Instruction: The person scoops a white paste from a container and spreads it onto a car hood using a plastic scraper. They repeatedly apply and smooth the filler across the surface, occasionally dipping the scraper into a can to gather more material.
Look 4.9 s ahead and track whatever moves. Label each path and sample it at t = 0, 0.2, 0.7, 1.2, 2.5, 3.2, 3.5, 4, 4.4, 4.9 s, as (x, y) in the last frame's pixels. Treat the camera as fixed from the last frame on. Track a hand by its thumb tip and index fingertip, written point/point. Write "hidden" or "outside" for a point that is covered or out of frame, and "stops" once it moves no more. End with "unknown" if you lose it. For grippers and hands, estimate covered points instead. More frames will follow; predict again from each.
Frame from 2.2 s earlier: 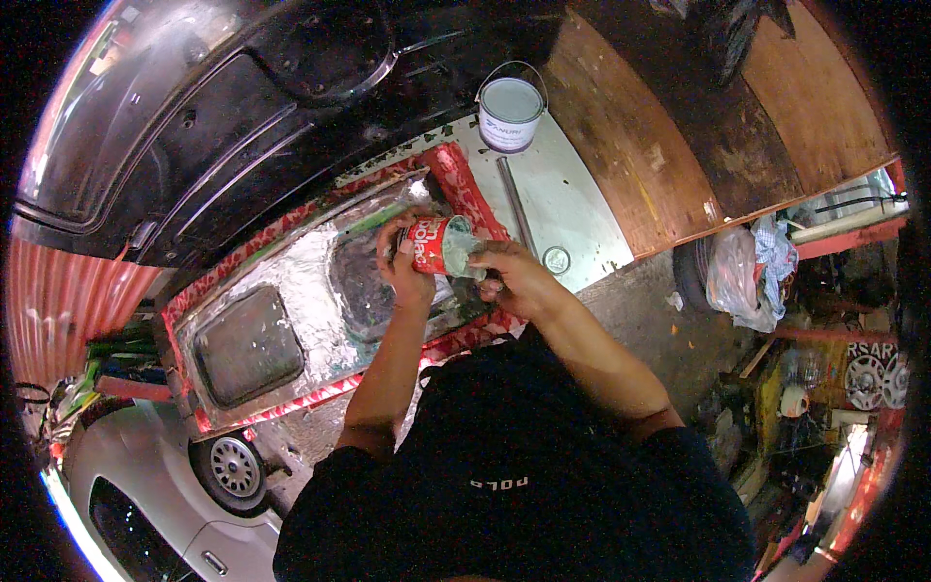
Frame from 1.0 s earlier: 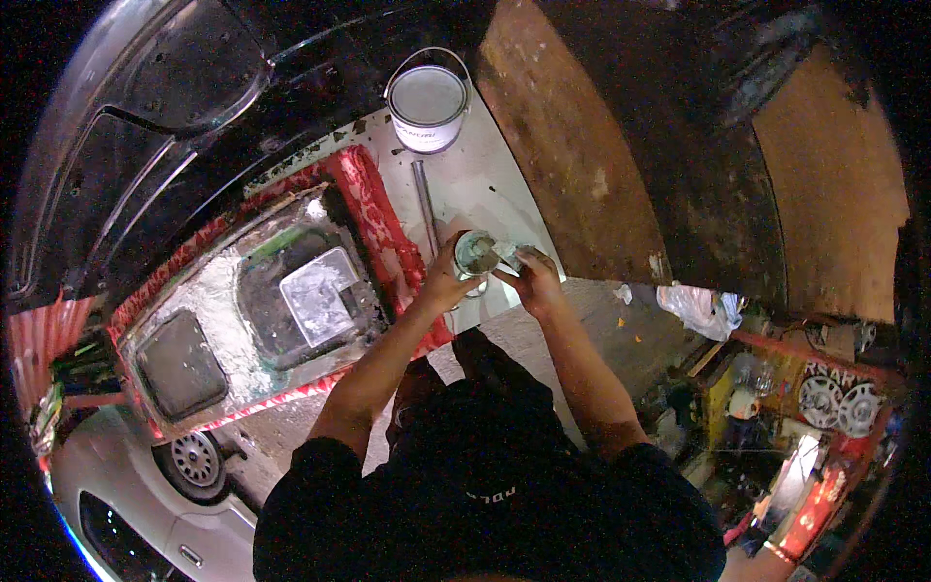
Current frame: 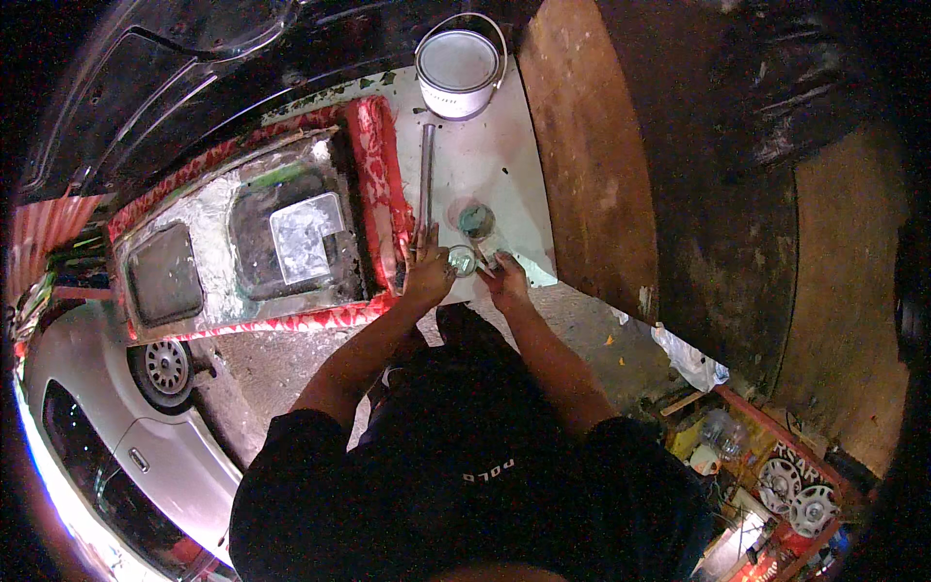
round metal can lid: (461, 260) (462, 268) (472, 266) (479, 220) hidden (455, 236) stops
white plastic scraper: (489, 258) (492, 256) (508, 253) (513, 214) (476, 223) (353, 229) (348, 231) (347, 220) (314, 225) (252, 259)
square plastic mixing tray: (307, 239) (307, 239) (307, 239) (307, 239) (307, 239) (307, 239) (307, 239) (298, 243) (284, 250) (269, 258)
small dark scraper: (335, 249) (335, 249) (335, 249) (335, 249) (350, 249) (280, 252) (289, 246) hidden hidden hidden
left hand: (454, 267)/(446, 251) (450, 268)/(445, 256) (462, 272)/(462, 259) (462, 238)/(469, 229) (366, 242)/(355, 227) (299, 248)/(293, 236) (307, 243)/(301, 229) (287, 238)/(293, 234) (264, 248)/(284, 229) (245, 263)/(272, 235)
right hand: (500, 256)/(497, 254) (503, 257)/(499, 254) (520, 256)/(516, 252) (525, 217)/(522, 212) (486, 221)/(485, 214) (356, 229)/(356, 227) (351, 234)/(354, 231) (351, 230)/(352, 224) (313, 234)/(319, 233) (264, 263)/(259, 246)

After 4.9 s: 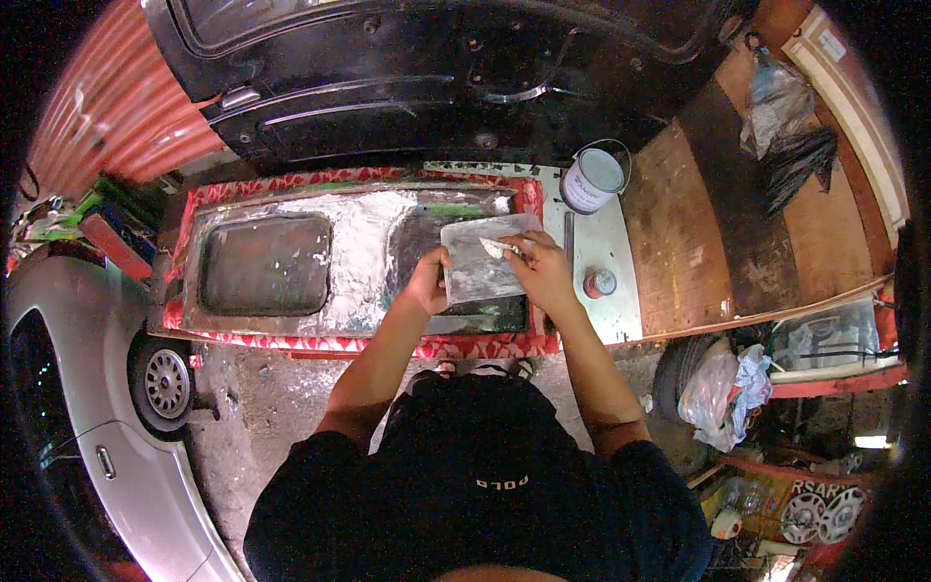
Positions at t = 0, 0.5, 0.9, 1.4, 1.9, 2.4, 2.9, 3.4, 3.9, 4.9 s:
white plastic scraper: (496, 247) (521, 239) (525, 239) (528, 241) (543, 248) (545, 224) (531, 245) (544, 267) (529, 312) (458, 319)
square plastic mixing tray: (487, 259) (496, 247) (496, 233) (496, 231) (491, 228) (483, 235) (489, 247) (493, 271) (496, 318) (436, 322)
left hand: (449, 260)/(474, 248) (464, 245)/(491, 231) (460, 241)/(492, 224) (455, 246)/(488, 221) (448, 240)/(480, 214) (453, 251)/(468, 229) (462, 264)/(479, 245) (465, 289)/(476, 265) (473, 337)/(479, 310) (397, 318)/(414, 311)
right hand: (512, 253)/(509, 238) (539, 258)/(531, 235) (551, 256)/(535, 232) (547, 265)/(536, 236) (551, 263)/(547, 238) (557, 238)/(557, 235) (543, 258)/(548, 236) (559, 279)/(559, 252) (542, 317)/(538, 294) (468, 322)/(459, 303)

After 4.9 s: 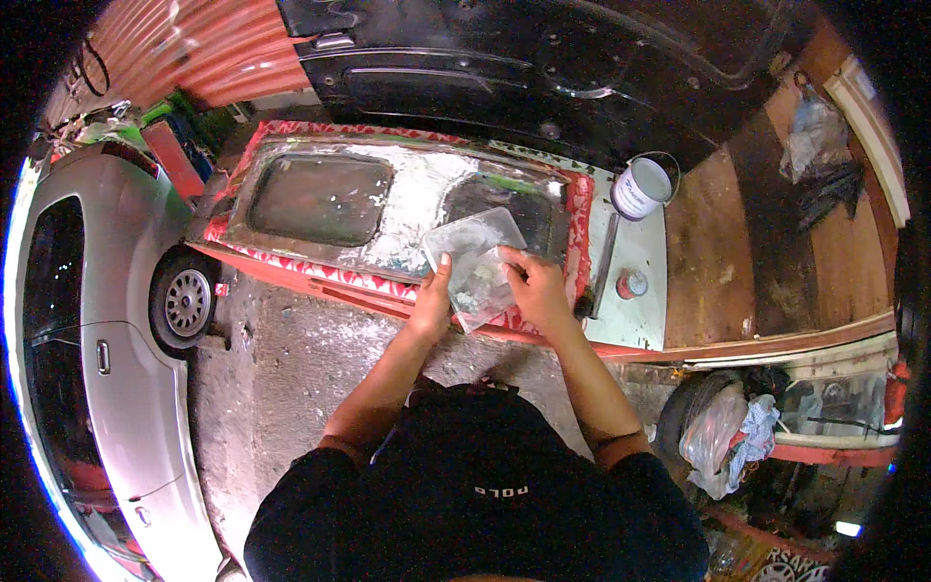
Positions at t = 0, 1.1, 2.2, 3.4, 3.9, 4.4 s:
white plastic scraper: (498, 265) (447, 246) (427, 248) (433, 241) (427, 244) (438, 238)
square plastic mixing tray: (476, 266) (354, 224) (357, 239) stops
left hand: (440, 254)/(455, 258) (328, 229)/(353, 227) (332, 244)/(357, 244) (325, 240)/(348, 240) stops
right hand: (506, 269)/(502, 250) (447, 250)/(452, 246) (432, 261)/(430, 253) (438, 251)/(435, 234) (431, 253)/(428, 244) (441, 246)/(439, 234)

